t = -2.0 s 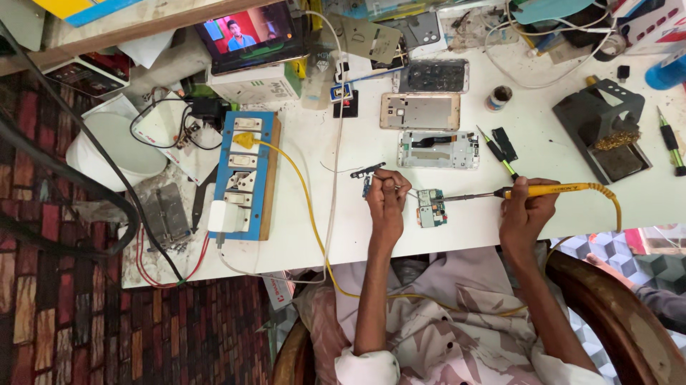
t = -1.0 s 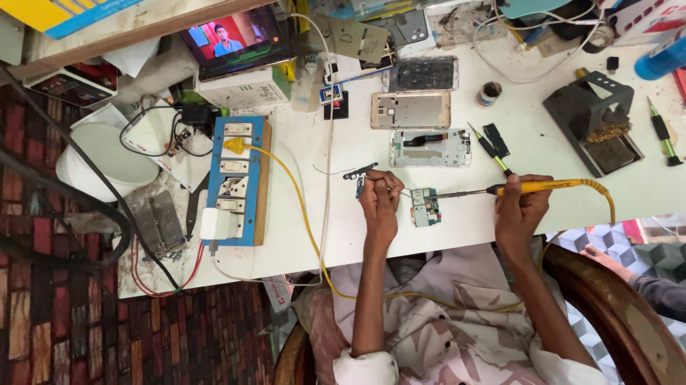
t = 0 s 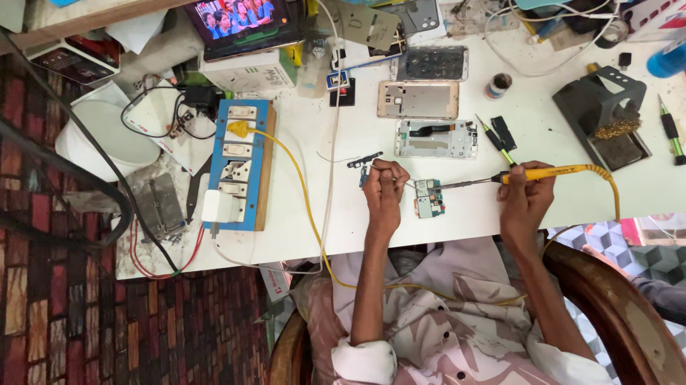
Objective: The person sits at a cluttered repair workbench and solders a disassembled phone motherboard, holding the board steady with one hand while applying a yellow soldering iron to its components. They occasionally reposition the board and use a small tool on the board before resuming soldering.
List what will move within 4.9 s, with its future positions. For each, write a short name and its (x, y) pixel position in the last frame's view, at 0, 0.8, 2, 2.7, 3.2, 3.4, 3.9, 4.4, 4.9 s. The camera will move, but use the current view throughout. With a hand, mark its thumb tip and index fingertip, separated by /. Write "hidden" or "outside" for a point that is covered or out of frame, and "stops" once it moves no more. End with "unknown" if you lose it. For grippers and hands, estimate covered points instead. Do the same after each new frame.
right hand: (518, 165)/(522, 168) (519, 164)/(522, 167) (520, 162)/(523, 168) (519, 163)/(523, 170) (518, 164)/(520, 170) (517, 164)/(521, 170) (513, 166)/(514, 169) (512, 165)/(517, 172) (509, 172)/(512, 178)

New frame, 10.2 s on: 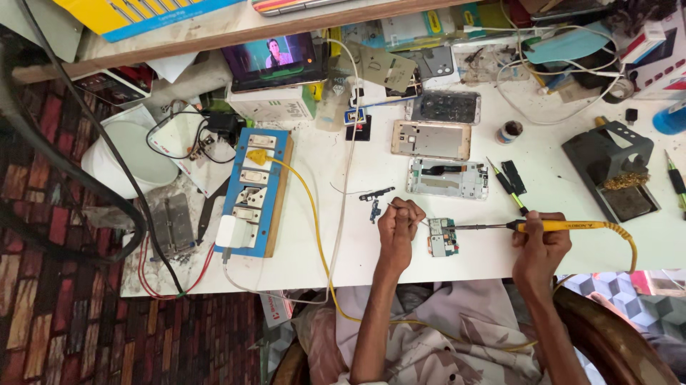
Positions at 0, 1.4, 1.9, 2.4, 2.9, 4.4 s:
right hand: (534, 213)/(528, 222) (535, 207)/(534, 214) (533, 204)/(532, 213) stops

